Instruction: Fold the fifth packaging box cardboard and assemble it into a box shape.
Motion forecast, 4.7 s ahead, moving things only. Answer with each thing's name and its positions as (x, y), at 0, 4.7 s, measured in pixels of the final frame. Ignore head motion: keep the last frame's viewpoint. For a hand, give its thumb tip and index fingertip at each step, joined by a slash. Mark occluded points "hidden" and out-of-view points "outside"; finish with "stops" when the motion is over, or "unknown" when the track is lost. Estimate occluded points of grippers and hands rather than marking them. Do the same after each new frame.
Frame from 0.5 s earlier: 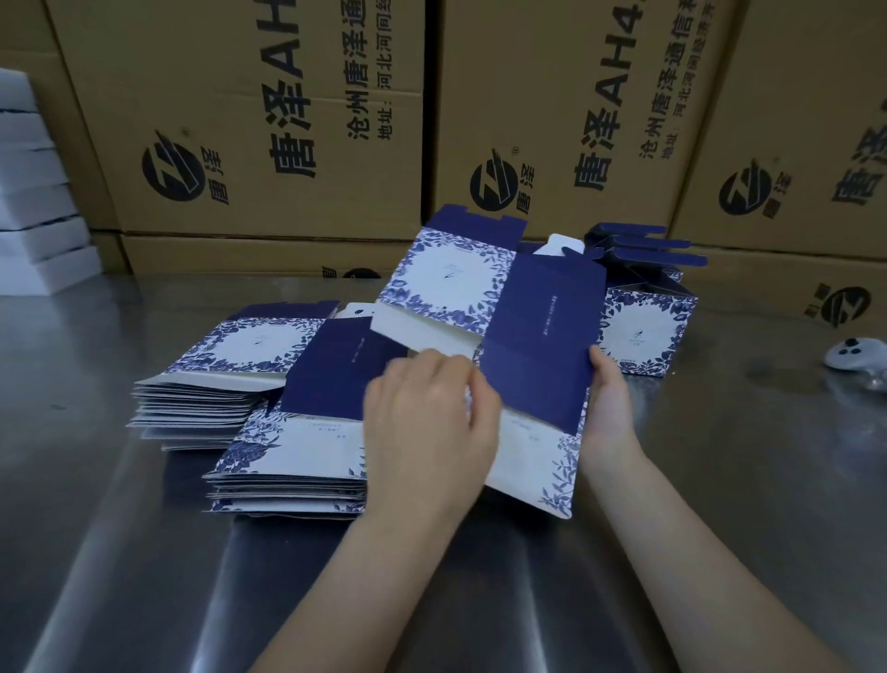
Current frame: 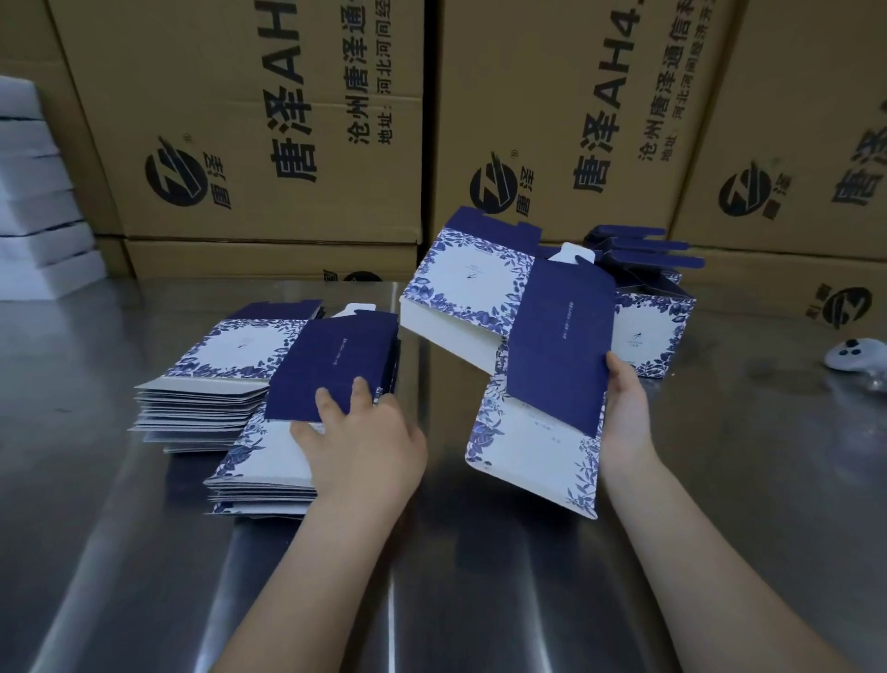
navy and white floral packaging box: (524, 347) (463, 336)
left hand: (403, 418)/(385, 402) (414, 326)/(446, 318)
right hand: (602, 351)/(578, 342) (554, 306)/(531, 281)

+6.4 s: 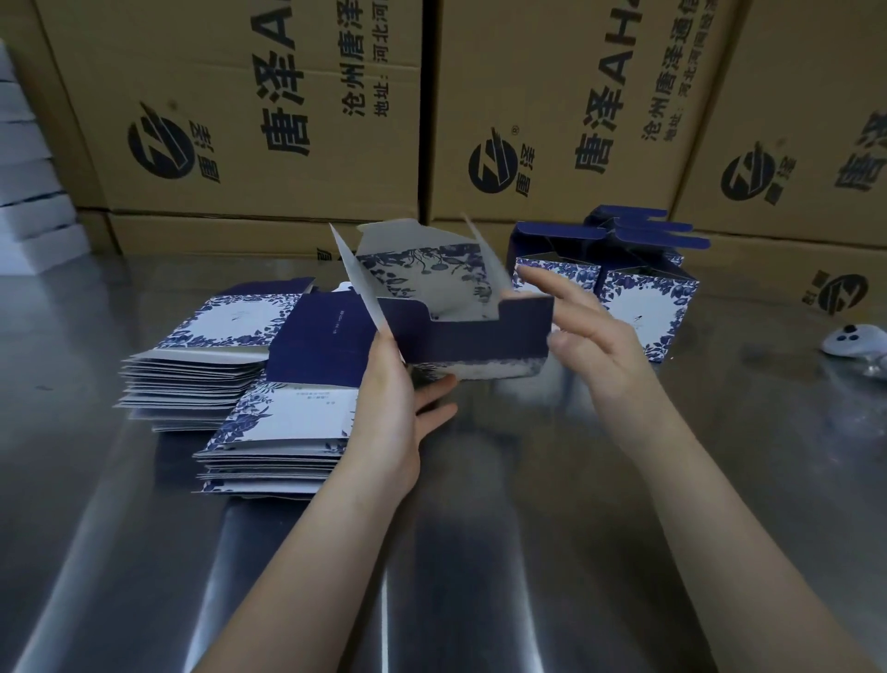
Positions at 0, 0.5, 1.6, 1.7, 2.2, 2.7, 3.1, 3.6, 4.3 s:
navy and white floral packaging box: (450, 308) (506, 299) (506, 307) (506, 307) (527, 324) (520, 330) (503, 346) stops
left hand: (387, 321)/(413, 312) (424, 319)/(452, 310) (437, 336)/(429, 292) (445, 339)/(424, 285) (461, 364)/(453, 278) (471, 379)/(490, 284) (480, 366)/(473, 292) (464, 338)/(430, 267) (448, 339)/(444, 264)
right hand: (547, 331)/(503, 302) (572, 301)/(571, 273) (556, 303)/(576, 288) (557, 305)/(581, 286) (563, 318)/(566, 263) (567, 308)/(562, 257) (544, 320)/(581, 252) (552, 313)/(571, 267) (567, 298)/(541, 282)

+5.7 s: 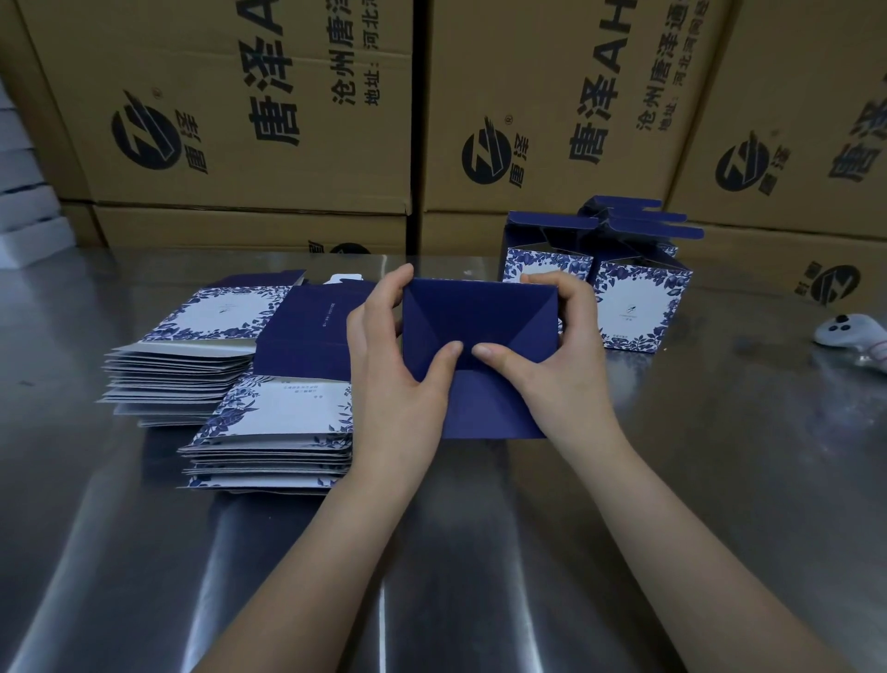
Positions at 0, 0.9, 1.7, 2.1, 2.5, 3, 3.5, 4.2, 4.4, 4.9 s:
navy and white floral packaging box: (481, 354) (483, 344) (511, 284) (495, 291) (440, 306) (459, 297) (474, 292) (497, 306) (498, 306) (492, 311)
left hand: (454, 344)/(411, 270) (465, 334)/(397, 252) (405, 317)/(415, 273) (427, 308)/(436, 297) (371, 310)/(363, 290) (401, 341)/(387, 296) (421, 365)/(395, 304) (425, 380)/(411, 315) (422, 380)/(403, 314) (415, 376)/(403, 314)
right hand: (477, 343)/(528, 280) (488, 333)/(520, 260) (578, 290)/(589, 265) (613, 291)/(558, 284) (584, 320)/(577, 284) (490, 342)/(466, 298) (492, 335)/(468, 293) (434, 374)/(442, 387) (432, 363)/(440, 371) (421, 348)/(428, 366)

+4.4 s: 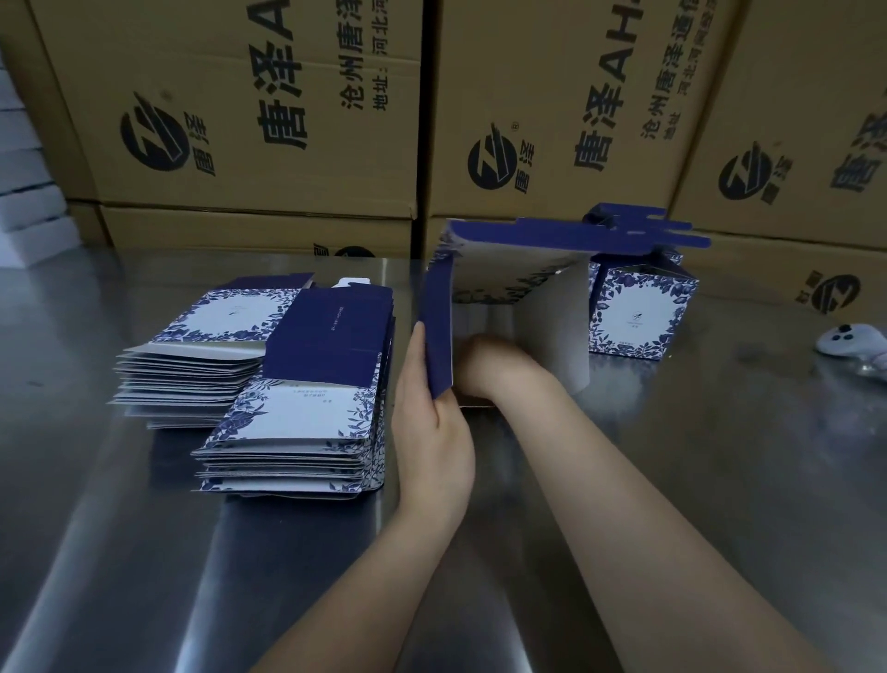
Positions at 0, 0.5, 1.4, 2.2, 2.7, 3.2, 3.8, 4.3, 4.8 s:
navy and white floral packaging box: (509, 312) (502, 317) (499, 323) (489, 335) (495, 333) (487, 316) (502, 329) (513, 376) (508, 398)
left hand: (433, 385)/(415, 319) (426, 381)/(415, 319) (427, 396)/(405, 322) (419, 380)/(396, 326) (426, 397)/(399, 325) (424, 382)/(390, 319) (422, 358)/(403, 293) (426, 311)/(451, 290) (455, 362)/(454, 286)
right hand: (442, 368)/(448, 376) (430, 353)/(437, 371) (427, 364)/(433, 386) (438, 360)/(445, 389) (447, 356)/(452, 368) (492, 312)/(462, 314) (554, 288)/(574, 244) (575, 314)/(548, 316) (554, 299)/(571, 265)

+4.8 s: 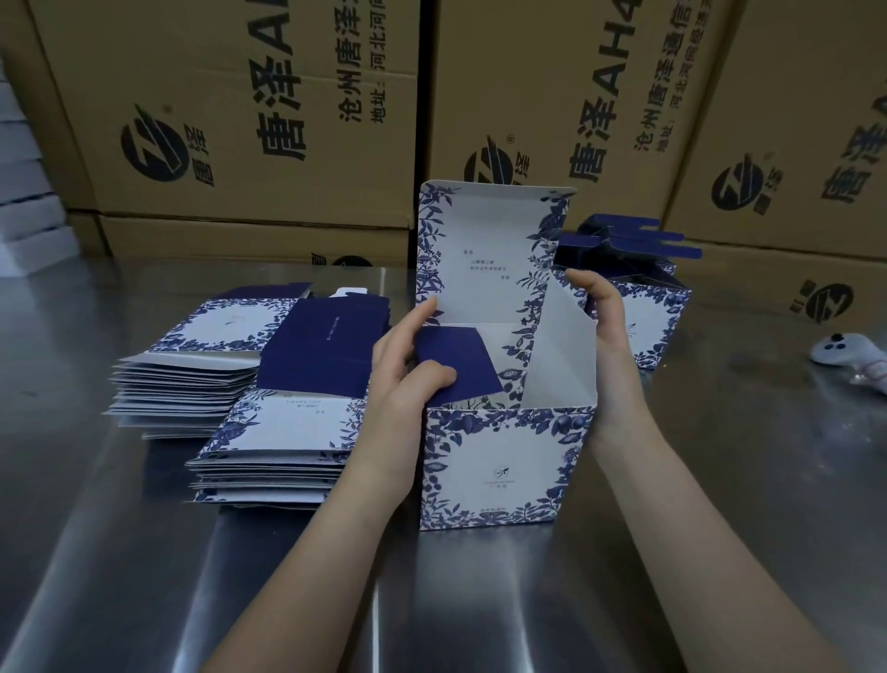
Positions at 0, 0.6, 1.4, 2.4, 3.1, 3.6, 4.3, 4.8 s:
left hand: (449, 373)/(448, 298) (449, 381)/(433, 283) (439, 385)/(450, 333) (434, 373)/(443, 357) (432, 355)/(455, 333) (418, 341)/(409, 282) (414, 337)/(446, 329) (431, 342)/(452, 335)
right hand: (547, 311)/(563, 277) (544, 313)/(538, 266) (532, 361)/(552, 299) (548, 385)/(542, 358) (536, 365)/(517, 336) (538, 346)/(560, 306) (566, 341)/(529, 334) (552, 334)/(544, 323)

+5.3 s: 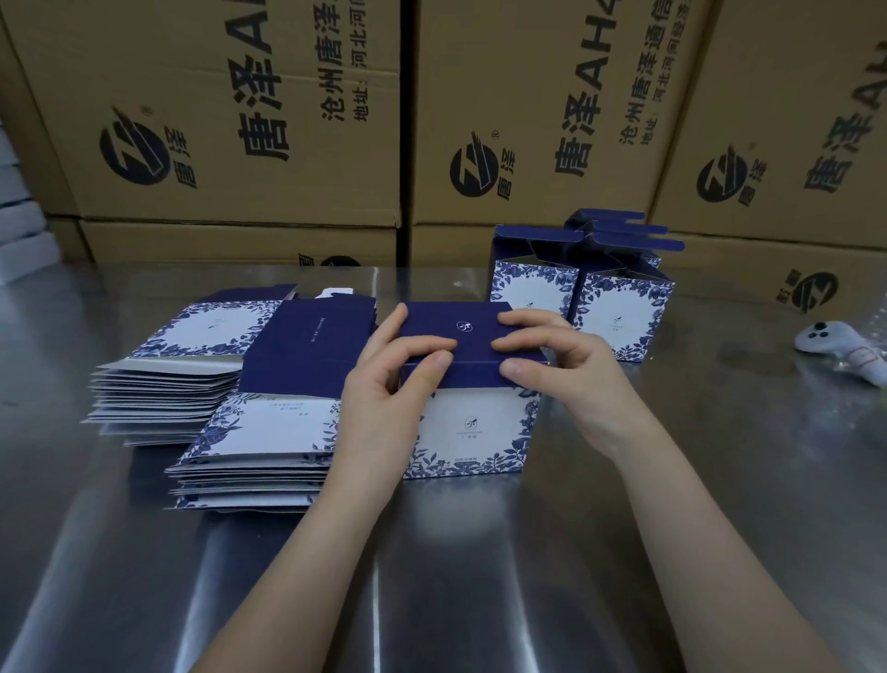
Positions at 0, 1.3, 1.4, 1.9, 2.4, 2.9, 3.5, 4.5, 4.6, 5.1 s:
navy and white floral packaging box: (468, 389) (466, 388) (466, 387) (466, 386) (464, 386) (464, 385) (463, 384) (462, 383) (463, 382) (513, 354)
left hand: (447, 351)/(462, 335) (463, 366)/(470, 352) (464, 365)/(469, 351) (458, 362)/(463, 348) (450, 363)/(455, 344) (437, 358)/(444, 337) (423, 348)/(438, 334) (463, 353)/(467, 347) (459, 356)/(465, 346) (433, 399)/(460, 384)
right hand: (504, 366)/(499, 347) (479, 372)/(485, 356) (479, 370)/(485, 355) (496, 367)/(497, 357) (502, 363)/(495, 351) (513, 364)/(506, 353) (518, 362)/(513, 352) (466, 365)/(471, 349) (470, 366)/(473, 346) (530, 337)/(528, 322)

